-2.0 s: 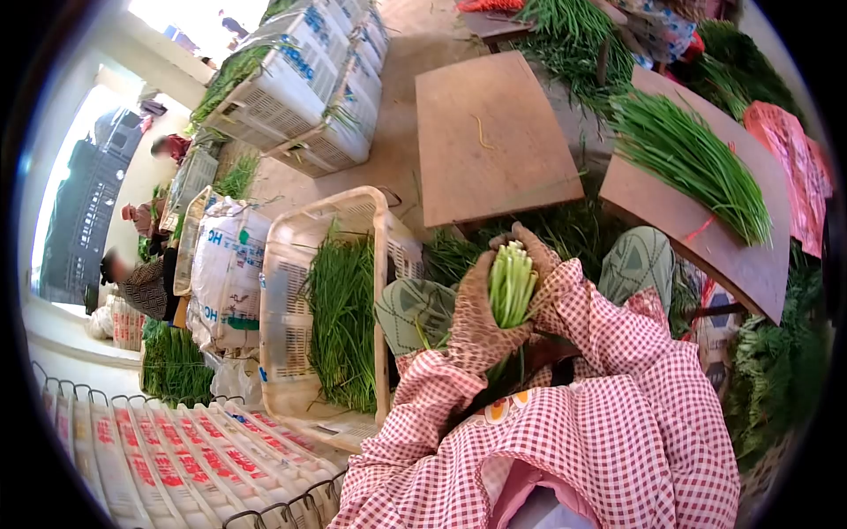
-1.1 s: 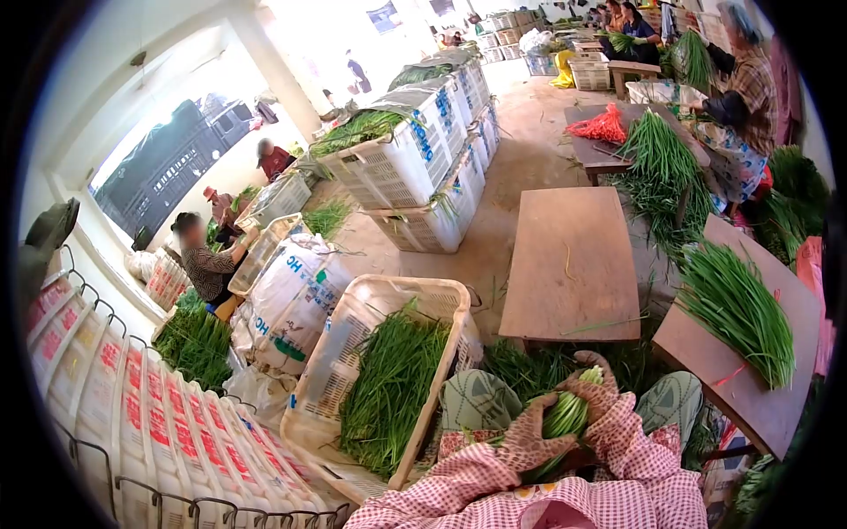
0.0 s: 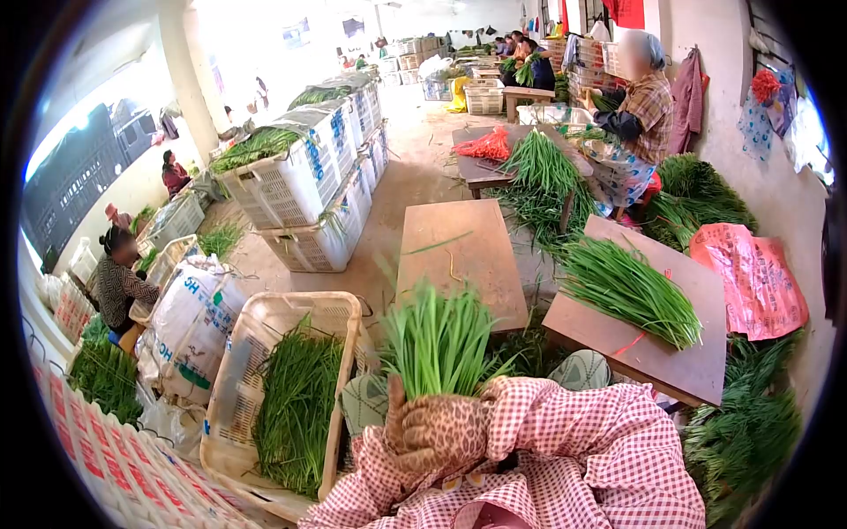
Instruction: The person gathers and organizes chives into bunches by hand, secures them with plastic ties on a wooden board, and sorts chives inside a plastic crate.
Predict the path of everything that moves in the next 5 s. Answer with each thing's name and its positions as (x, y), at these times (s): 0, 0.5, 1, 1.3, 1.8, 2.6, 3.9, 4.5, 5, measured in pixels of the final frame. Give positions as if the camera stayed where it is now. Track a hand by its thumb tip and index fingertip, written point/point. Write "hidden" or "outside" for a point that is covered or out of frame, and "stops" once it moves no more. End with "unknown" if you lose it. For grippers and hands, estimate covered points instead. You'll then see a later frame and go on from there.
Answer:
bunch of green chives: (437, 354) (412, 345) (485, 218) (474, 247) (484, 227) (438, 345) (392, 328) (382, 310) (387, 334)
left hand: (383, 384)/(433, 371) (408, 381)/(437, 367) (485, 269)/(497, 266) (475, 274)/(485, 274) (503, 298)/(477, 271) (435, 343)/(457, 334) (407, 326)/(420, 319) (367, 300)/(385, 286) (369, 334)/(388, 295)
right hand: (396, 420)/(388, 395) (455, 410)/(459, 381) (464, 281)/(471, 246) (462, 281)/(468, 251) (473, 285)/(472, 268) (433, 332)/(448, 318) (450, 382)/(439, 357) (466, 402)/(468, 383) (499, 417)/(498, 413)

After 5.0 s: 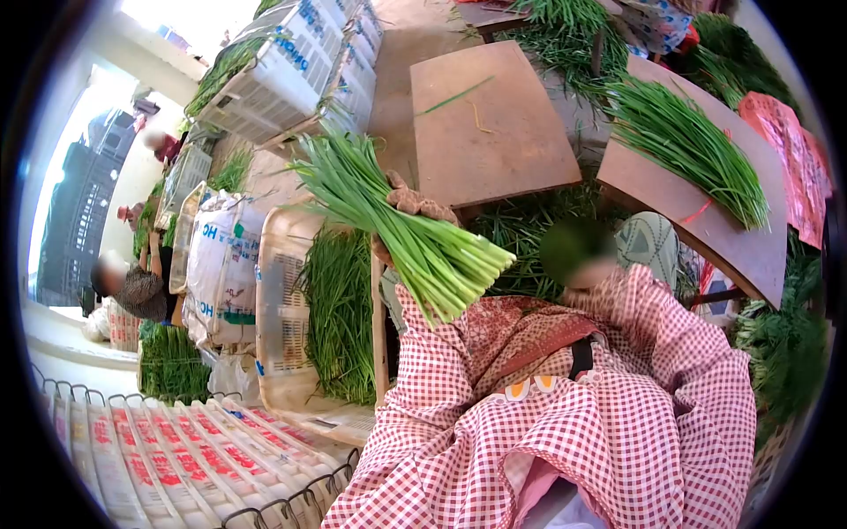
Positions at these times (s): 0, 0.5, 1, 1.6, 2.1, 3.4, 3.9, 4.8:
bunch of green chives: (397, 227) (436, 222) (399, 224) (414, 224) (339, 251) (480, 100) (509, 176) (489, 179)
left hand: (373, 233)/(388, 173) (416, 225)/(437, 175) (387, 225)/(397, 189) (415, 229)/(430, 203) (316, 263)/(319, 228) (498, 132)/(490, 135) (531, 220)/(534, 211) (539, 242)/(545, 241)
right hand: (560, 307)/(558, 299) (501, 250)/(510, 255) (583, 296)/(588, 294) (504, 274)/(491, 250) (572, 252)/(563, 232) (510, 206)/(521, 175) (540, 265)/(539, 245) (532, 284)/(528, 256)

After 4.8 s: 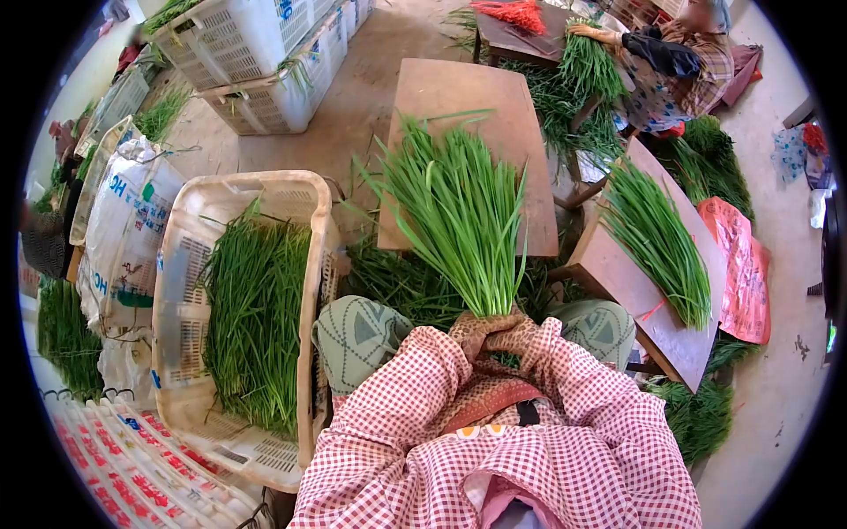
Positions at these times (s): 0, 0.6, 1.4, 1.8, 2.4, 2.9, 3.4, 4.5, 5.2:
bunch of green chives: (466, 225) (471, 221) (468, 215) (469, 212) (471, 200) (471, 217) (470, 219) (475, 216) (472, 228)
left hand: (517, 317)/(516, 311) (503, 318)/(501, 308) (509, 300)/(502, 289) (509, 303)/(494, 282) (509, 306)/(487, 275) (505, 312)/(502, 302) (498, 317)/(498, 305) (498, 310)/(503, 302) (493, 309)/(502, 304)
right hand: (481, 342)/(479, 311) (494, 290)/(487, 283) (496, 279)/(503, 268) (491, 264)/(493, 259) (484, 259)/(496, 240) (486, 265)/(488, 246) (492, 250)/(489, 240) (634, 145)/(626, 141) (520, 309)/(520, 301)

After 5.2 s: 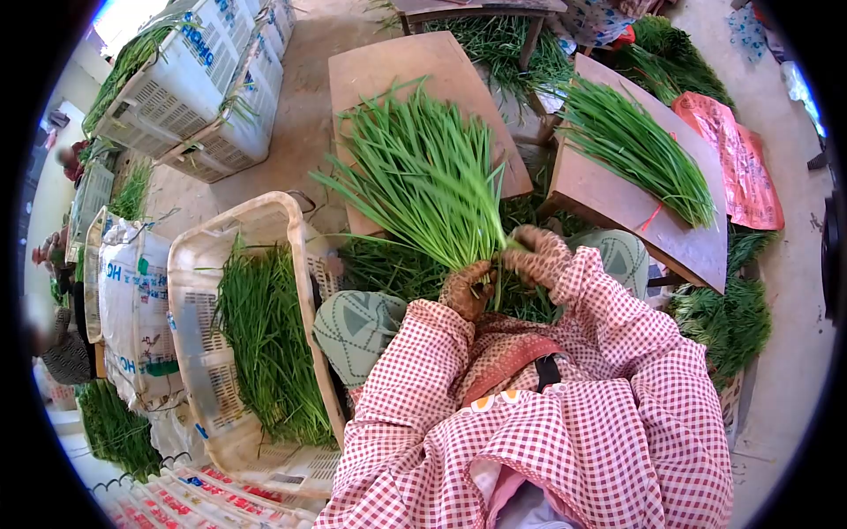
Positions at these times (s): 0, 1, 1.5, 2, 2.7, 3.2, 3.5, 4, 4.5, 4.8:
bunch of green chives: (437, 192) (422, 190) (429, 161) (422, 192) (424, 186) (428, 191) (426, 192) (428, 186) (424, 183) (423, 193)
left hand: (482, 264)/(491, 256) (475, 255)/(481, 248) (476, 263)/(474, 252) (460, 271)/(468, 263) (471, 273)/(475, 269) (477, 270)/(477, 262) (478, 268)/(478, 263) (481, 261)/(481, 257) (477, 252)/(483, 246) (469, 254)/(479, 250)
right hand: (503, 256)/(504, 248) (512, 306)/(517, 298) (462, 217)/(468, 198) (461, 216)/(478, 197) (461, 201)/(461, 193) (460, 205)/(456, 173) (458, 196)/(461, 188) (447, 126)/(456, 118) (510, 87)/(502, 88) (506, 209)/(498, 207)

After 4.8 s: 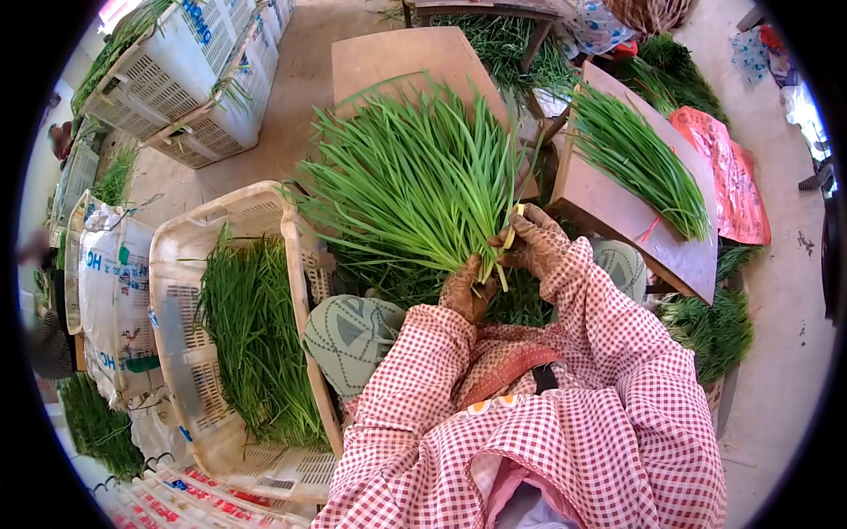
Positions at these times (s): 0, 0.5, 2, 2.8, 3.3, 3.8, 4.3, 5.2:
bunch of green chives: (426, 192) (413, 185) (423, 163) (407, 187) (418, 182) (435, 189) (476, 198) (444, 184)
left hand: (471, 257)/(480, 253) (463, 238)/(470, 238) (483, 275)/(471, 254) (453, 300)/(451, 290) (484, 320)/(479, 303) (484, 319)/(475, 290) (488, 308)/(497, 281) (481, 280)/(483, 266)
right hand: (517, 215)/(507, 212) (525, 296)/(529, 299) (488, 218)/(479, 199) (526, 249)/(509, 226) (556, 248)/(557, 172) (576, 234)/(560, 173) (529, 264)/(515, 219) (503, 191)/(494, 185)

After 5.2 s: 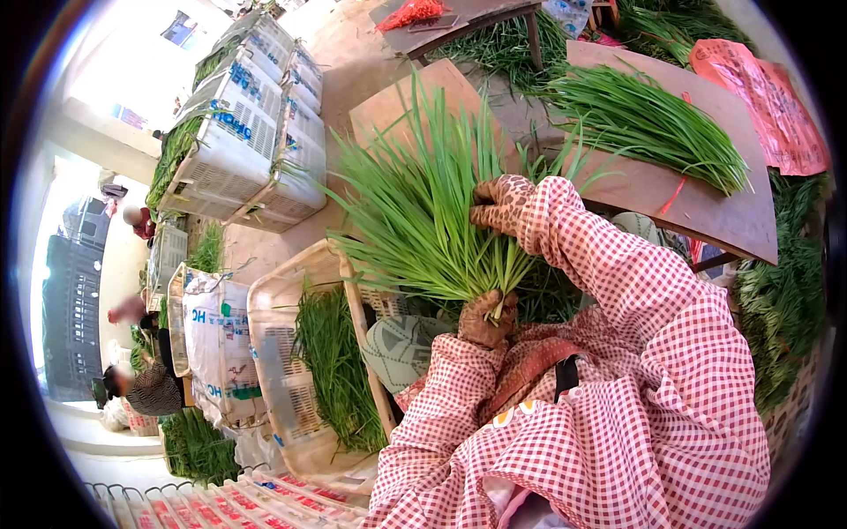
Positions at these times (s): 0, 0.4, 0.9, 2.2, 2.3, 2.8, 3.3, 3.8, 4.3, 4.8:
bunch of green chives: (443, 218) (449, 230) (407, 240) (416, 237) (419, 234) (453, 230) (445, 228) (457, 196) (459, 189) (460, 214)
left hand: (491, 294)/(498, 281) (487, 289)/(495, 280) (457, 270)/(464, 265) (454, 270)/(455, 268) (460, 274)/(463, 274) (495, 279)/(500, 277) (513, 278)/(516, 285) (518, 281)/(505, 260) (544, 301)/(515, 254) (529, 311)/(510, 295)
right hand: (469, 217)/(472, 210) (478, 154)/(484, 149) (580, 239)/(589, 242) (576, 313)/(586, 291) (542, 292)/(554, 267) (518, 250)/(522, 243) (506, 241)/(502, 242) (490, 271)/(501, 244) (507, 261)/(500, 237) (514, 280)/(506, 264)

